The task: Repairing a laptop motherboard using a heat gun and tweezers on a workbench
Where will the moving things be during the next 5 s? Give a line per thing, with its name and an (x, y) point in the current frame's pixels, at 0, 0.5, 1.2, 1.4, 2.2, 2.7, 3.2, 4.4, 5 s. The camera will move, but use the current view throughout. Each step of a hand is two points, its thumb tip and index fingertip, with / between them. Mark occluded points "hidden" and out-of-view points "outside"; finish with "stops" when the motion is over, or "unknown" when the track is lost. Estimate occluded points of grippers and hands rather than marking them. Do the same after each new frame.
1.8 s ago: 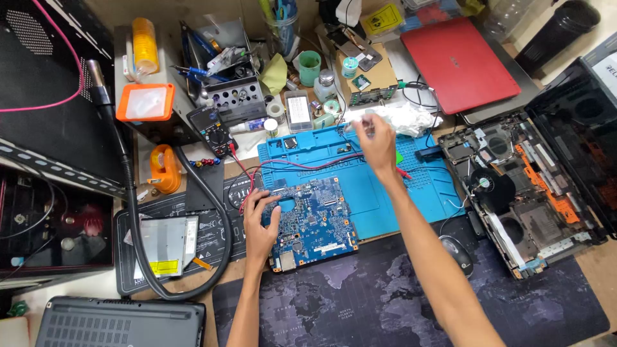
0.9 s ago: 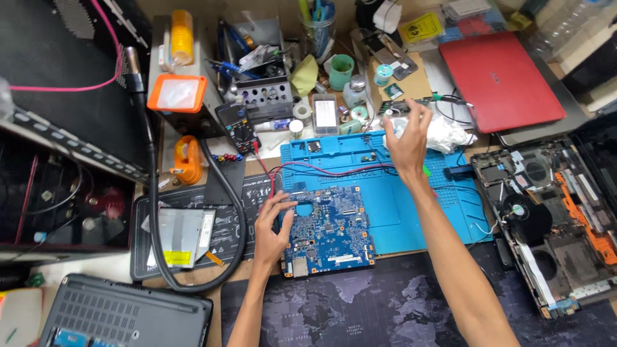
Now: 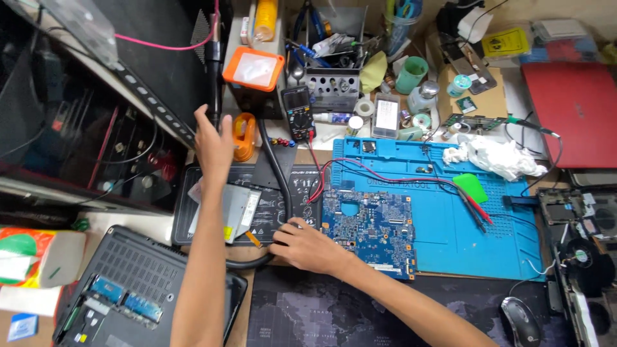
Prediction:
black hot air gun with hose: (214, 77) (213, 76) (246, 64) (320, 102) (358, 197) (389, 197) (448, 198) (314, 200) (292, 185)
left hand: (226, 119)/(207, 106) (219, 105)/(212, 107) (248, 104)/(234, 103) (297, 135)/(287, 123) (330, 207)/(336, 189) (353, 203)/(353, 173) (288, 217)/(284, 208) (324, 195)/(303, 175) (300, 178)/(278, 164)
right hand: (276, 254)/(277, 248) (273, 254)/(277, 247) (281, 253)/(277, 249) (288, 255)/(281, 252) (355, 214)/(359, 183) (375, 207)/(382, 182) (440, 184)/(438, 179) (373, 210)/(336, 220) (355, 115)/(363, 95)

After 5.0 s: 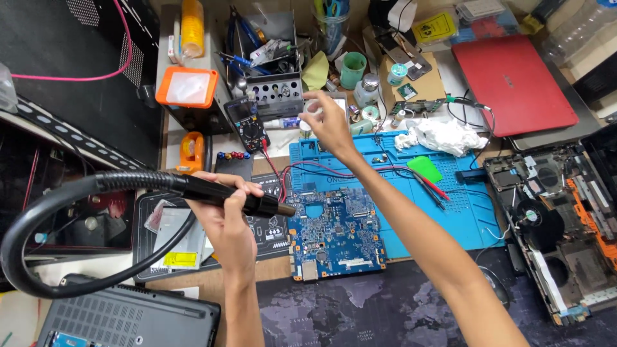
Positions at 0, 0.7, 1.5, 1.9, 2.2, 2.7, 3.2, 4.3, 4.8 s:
black hot air gun with hose: (231, 198) (251, 207) (318, 223) (325, 223) (324, 220) (325, 218) (326, 219) (314, 220) (312, 218)
metal tweezers: hidden (362, 142) (397, 208) (398, 209) (400, 209) (401, 210) (401, 210) (404, 202) (403, 204)
left hand: (241, 189)/(214, 178) (261, 203)/(242, 195) (321, 212)/(312, 205) (321, 210)/(316, 206) (320, 207)/(314, 204) (320, 206)/(313, 203) (323, 207)/(315, 202) (306, 208)/(299, 203) (304, 208)/(296, 201)
right hand: (299, 115)/(303, 95) (361, 140)/(353, 140) (403, 197)/(394, 200) (405, 197)/(396, 201) (407, 198)/(399, 200) (407, 197)/(399, 199) (409, 198)/(400, 199) (408, 199)/(403, 207) (409, 199)/(405, 208)

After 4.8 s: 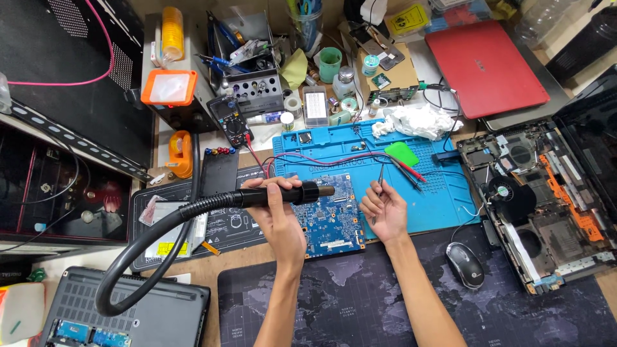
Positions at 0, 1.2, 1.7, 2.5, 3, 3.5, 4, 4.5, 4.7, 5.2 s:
black hot air gun with hose: (278, 196) (283, 199) (291, 199) (292, 200) (291, 200) (290, 201) (283, 199) (271, 188) (270, 190) (255, 194)
metal tweezers: (379, 187) (376, 194) (378, 193) (378, 193) (378, 194) (378, 193) (378, 192) (377, 182) (378, 182) (375, 199)
left hand: (269, 187)/(262, 182) (271, 189)/(263, 183) (282, 188)/(275, 180) (288, 189)/(279, 183) (288, 189)/(280, 183) (287, 189)/(280, 183) (282, 187)/(271, 181) (286, 180)/(272, 170) (283, 180)/(272, 168) (268, 196)/(261, 176)
right hand: (384, 182)/(381, 190) (384, 181)/(376, 187) (385, 180)/(376, 185) (386, 179)/(376, 184) (386, 180)/(377, 185) (386, 179)/(377, 184) (386, 180)/(377, 184) (382, 178)/(372, 179) (383, 177)/(371, 177) (375, 183)/(363, 193)

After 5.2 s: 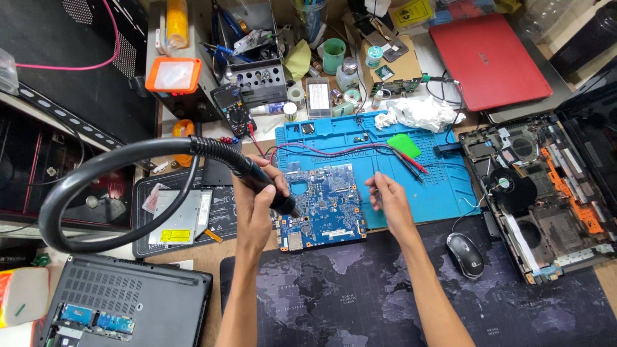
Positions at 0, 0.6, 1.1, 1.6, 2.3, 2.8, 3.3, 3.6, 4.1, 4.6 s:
metal tweezers: (378, 191) (371, 196) (370, 199) (375, 187) (381, 162) (379, 169) (365, 145) (344, 134) (343, 136) (351, 158)
left hand: (273, 184)/(266, 164) (265, 196)/(259, 175) (272, 193)/(269, 177) (267, 192)/(263, 179) (271, 180)/(266, 176) (271, 163)/(261, 165) (270, 161)/(260, 163) (266, 161)/(255, 165) (269, 161)/(258, 164) (275, 161)/(265, 166)
right hand: (378, 175)/(366, 185) (369, 196)/(363, 211) (367, 198)/(359, 211) (377, 187)/(364, 180) (370, 163)/(365, 156) (371, 167)/(364, 157) (357, 148)/(358, 144) (336, 136)/(336, 132) (334, 139)/(335, 134) (341, 161)/(341, 156)

